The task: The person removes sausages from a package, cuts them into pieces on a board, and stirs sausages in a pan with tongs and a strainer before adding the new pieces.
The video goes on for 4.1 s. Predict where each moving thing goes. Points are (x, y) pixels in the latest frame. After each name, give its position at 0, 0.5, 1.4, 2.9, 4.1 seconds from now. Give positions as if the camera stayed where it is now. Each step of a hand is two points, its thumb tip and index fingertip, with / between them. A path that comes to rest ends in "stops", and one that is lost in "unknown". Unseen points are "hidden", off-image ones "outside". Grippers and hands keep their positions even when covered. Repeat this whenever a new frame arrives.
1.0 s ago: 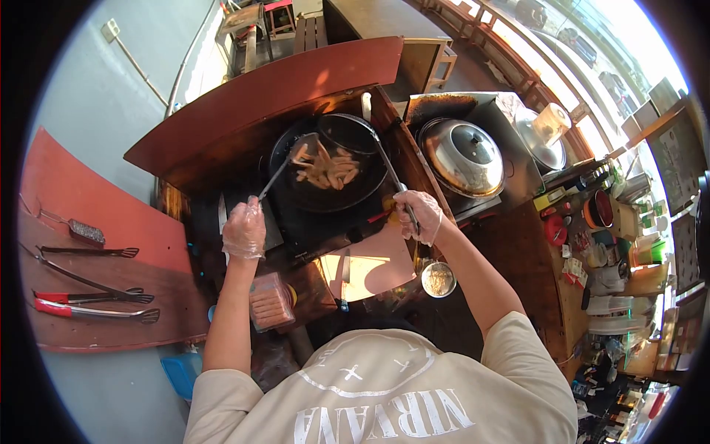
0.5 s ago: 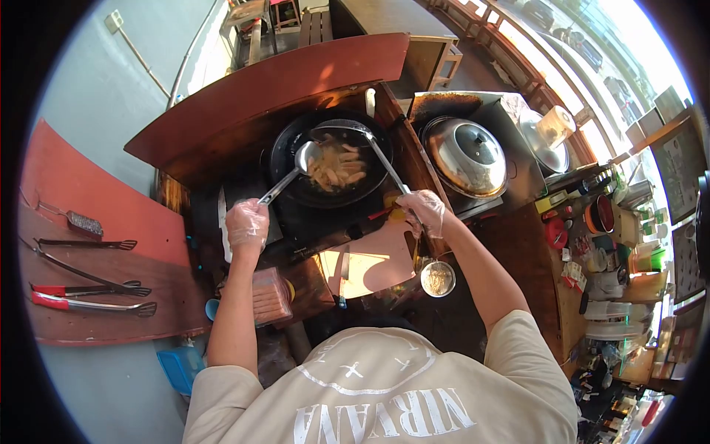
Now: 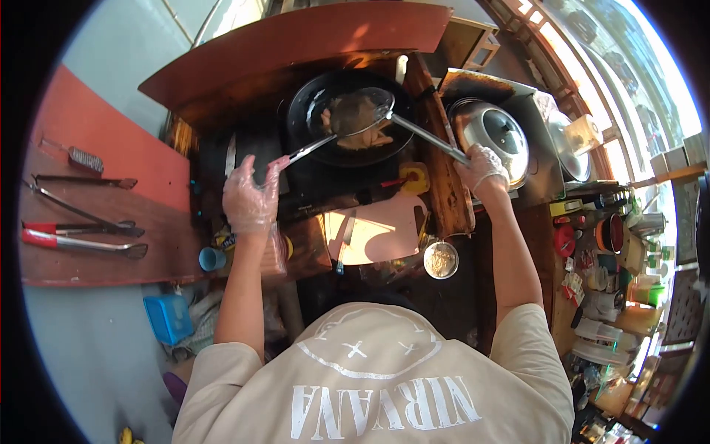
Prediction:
plastic package of sausages: (274, 253) (259, 245) (287, 227) (431, 314) (423, 303)
small bunch of whole sausages: hidden hidden hidden (398, 290) (386, 269)
left hand: (274, 170)/(254, 160) (281, 251)/(245, 230) (299, 247)/(272, 223) (410, 301)/(405, 301) (391, 258)/(390, 254)
right hand: (460, 164)/(471, 159) (428, 181)/(444, 169) (302, 265)/(296, 243) (420, 312)/(413, 291) (429, 300)/(427, 297)

